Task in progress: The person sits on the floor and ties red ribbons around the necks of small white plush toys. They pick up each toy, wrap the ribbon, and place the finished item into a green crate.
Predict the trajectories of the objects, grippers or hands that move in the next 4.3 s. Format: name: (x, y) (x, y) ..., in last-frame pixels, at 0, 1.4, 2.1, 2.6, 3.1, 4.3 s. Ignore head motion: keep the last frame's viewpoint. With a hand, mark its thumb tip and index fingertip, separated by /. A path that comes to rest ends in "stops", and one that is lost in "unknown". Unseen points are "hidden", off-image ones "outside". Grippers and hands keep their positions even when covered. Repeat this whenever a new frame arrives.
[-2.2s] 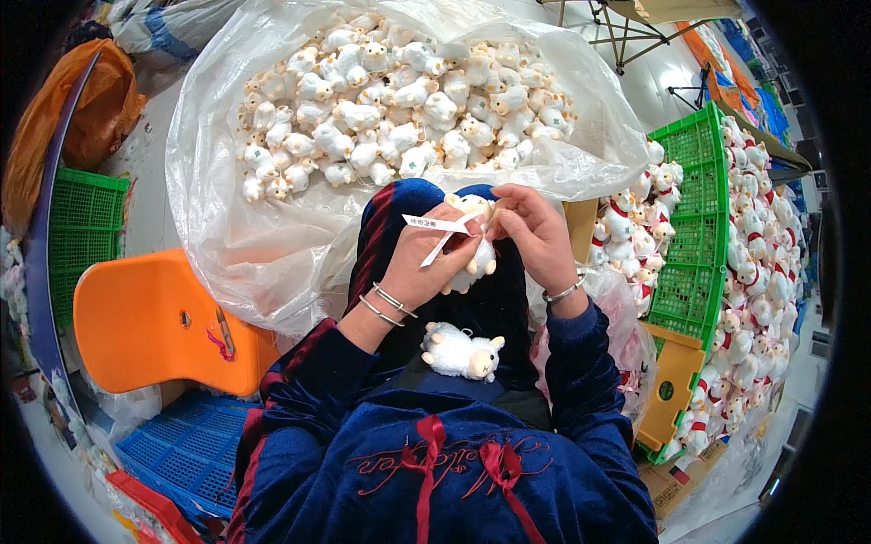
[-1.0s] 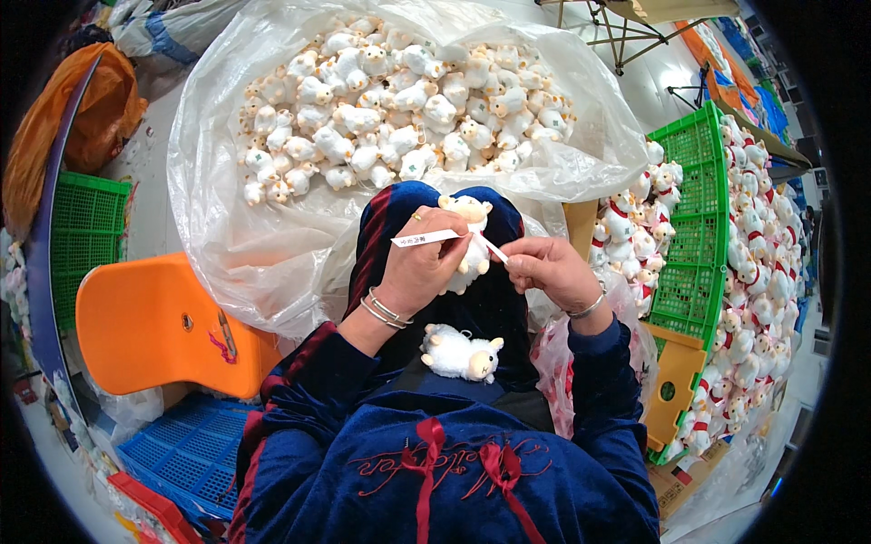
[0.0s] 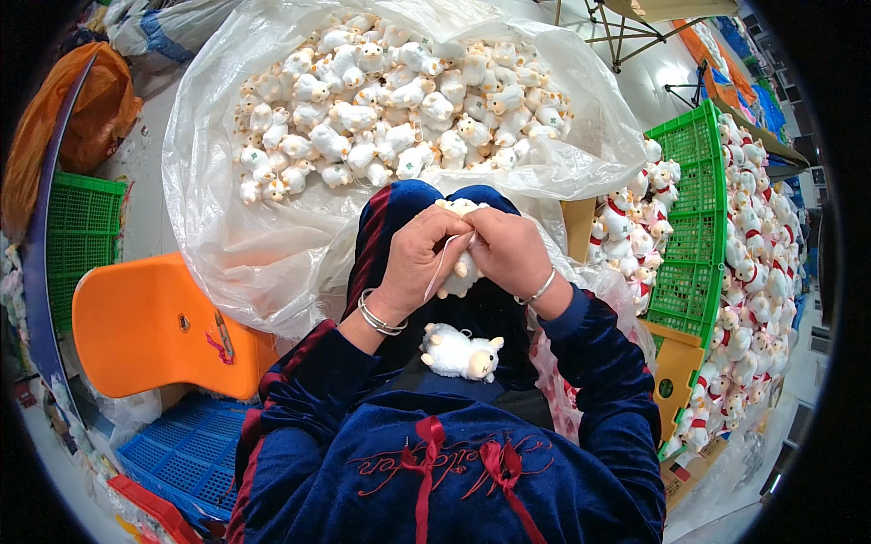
pale pink printed ribbon: (460, 238) (460, 231) (469, 230) (484, 225) (486, 233) (477, 236)
left hand: (469, 239)/(465, 235) (443, 239)/(466, 248) (462, 240)/(455, 244) (473, 243)/(470, 237) stops
right hand: (463, 238)/(468, 226) (455, 242)/(457, 224) (471, 239)/(470, 233) (478, 231)/(482, 240) (592, 188)/(579, 188) (481, 242)/(480, 229)

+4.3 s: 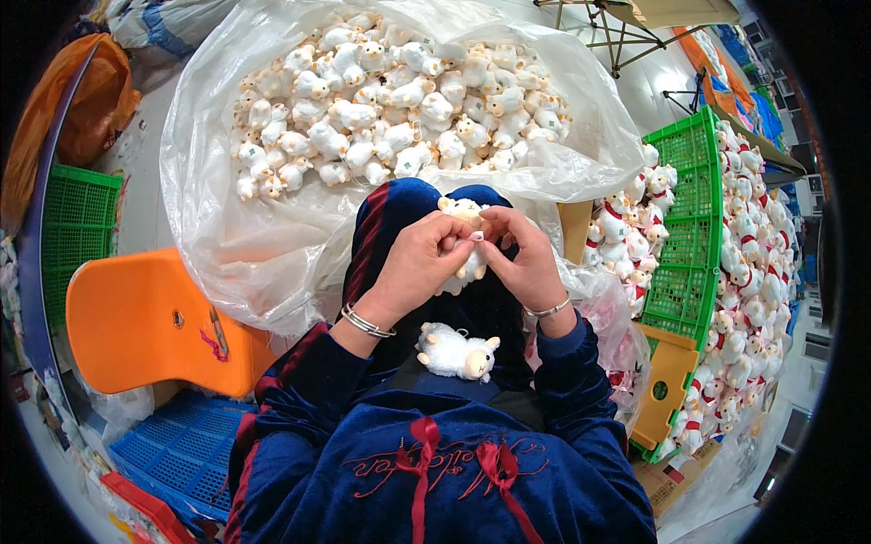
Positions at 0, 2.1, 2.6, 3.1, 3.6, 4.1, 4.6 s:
pale pink printed ribbon: (476, 235) (488, 229) (486, 226) (469, 253) (476, 245) (485, 235) (481, 226)
right hand: (480, 242)/(480, 229) (502, 228)/(486, 237) (503, 212)/(501, 220) (479, 261)/(482, 257) (481, 244)/(482, 246) (491, 238)/(484, 238) (482, 226)/(484, 218)

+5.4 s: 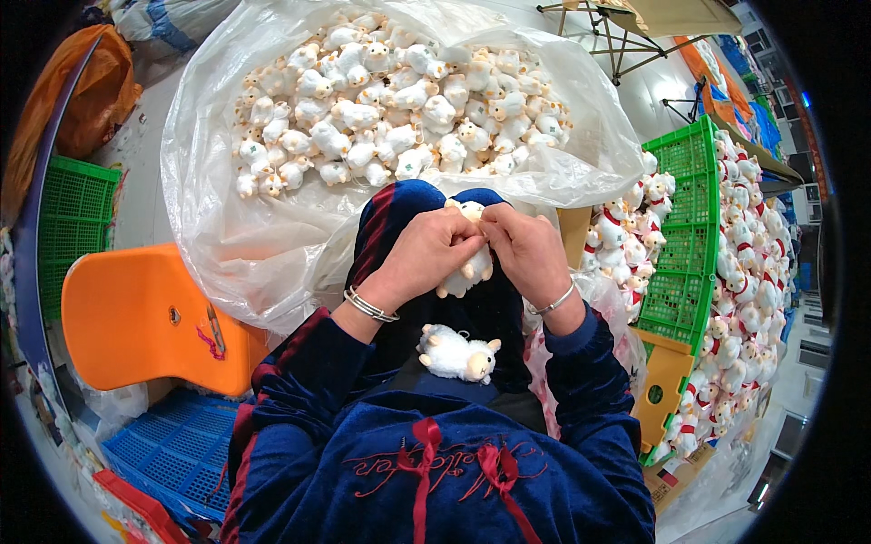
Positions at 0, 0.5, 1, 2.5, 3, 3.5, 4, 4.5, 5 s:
left hand: (477, 242)/(472, 242) (474, 238)/(471, 237) (473, 235)/(466, 238) (464, 237)/(463, 238) (463, 241)/(458, 242) (459, 241)/(457, 243) (470, 242)/(469, 242) (460, 236)/(453, 240) (463, 238)/(449, 250)
right hand: (484, 226)/(490, 223) (478, 228)/(480, 221) (483, 244)/(480, 240) (475, 243)/(480, 237) (474, 242)/(481, 234) (474, 245)/(481, 239) (476, 247)/(481, 238) (493, 242)/(496, 232) (515, 229)/(505, 229)

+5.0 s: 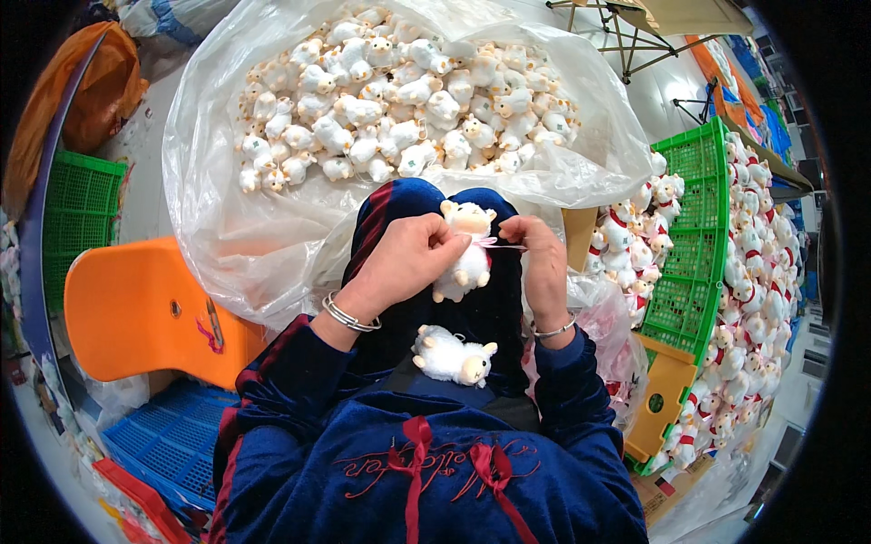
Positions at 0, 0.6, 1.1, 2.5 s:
left hand: (460, 238)/(446, 250) (465, 233)/(451, 236) (477, 240)/(465, 244) (477, 246)/(447, 247)
right hand: (515, 230)/(504, 230) (485, 244)/(483, 242) (494, 246)/(499, 250) (495, 261)/(491, 253)

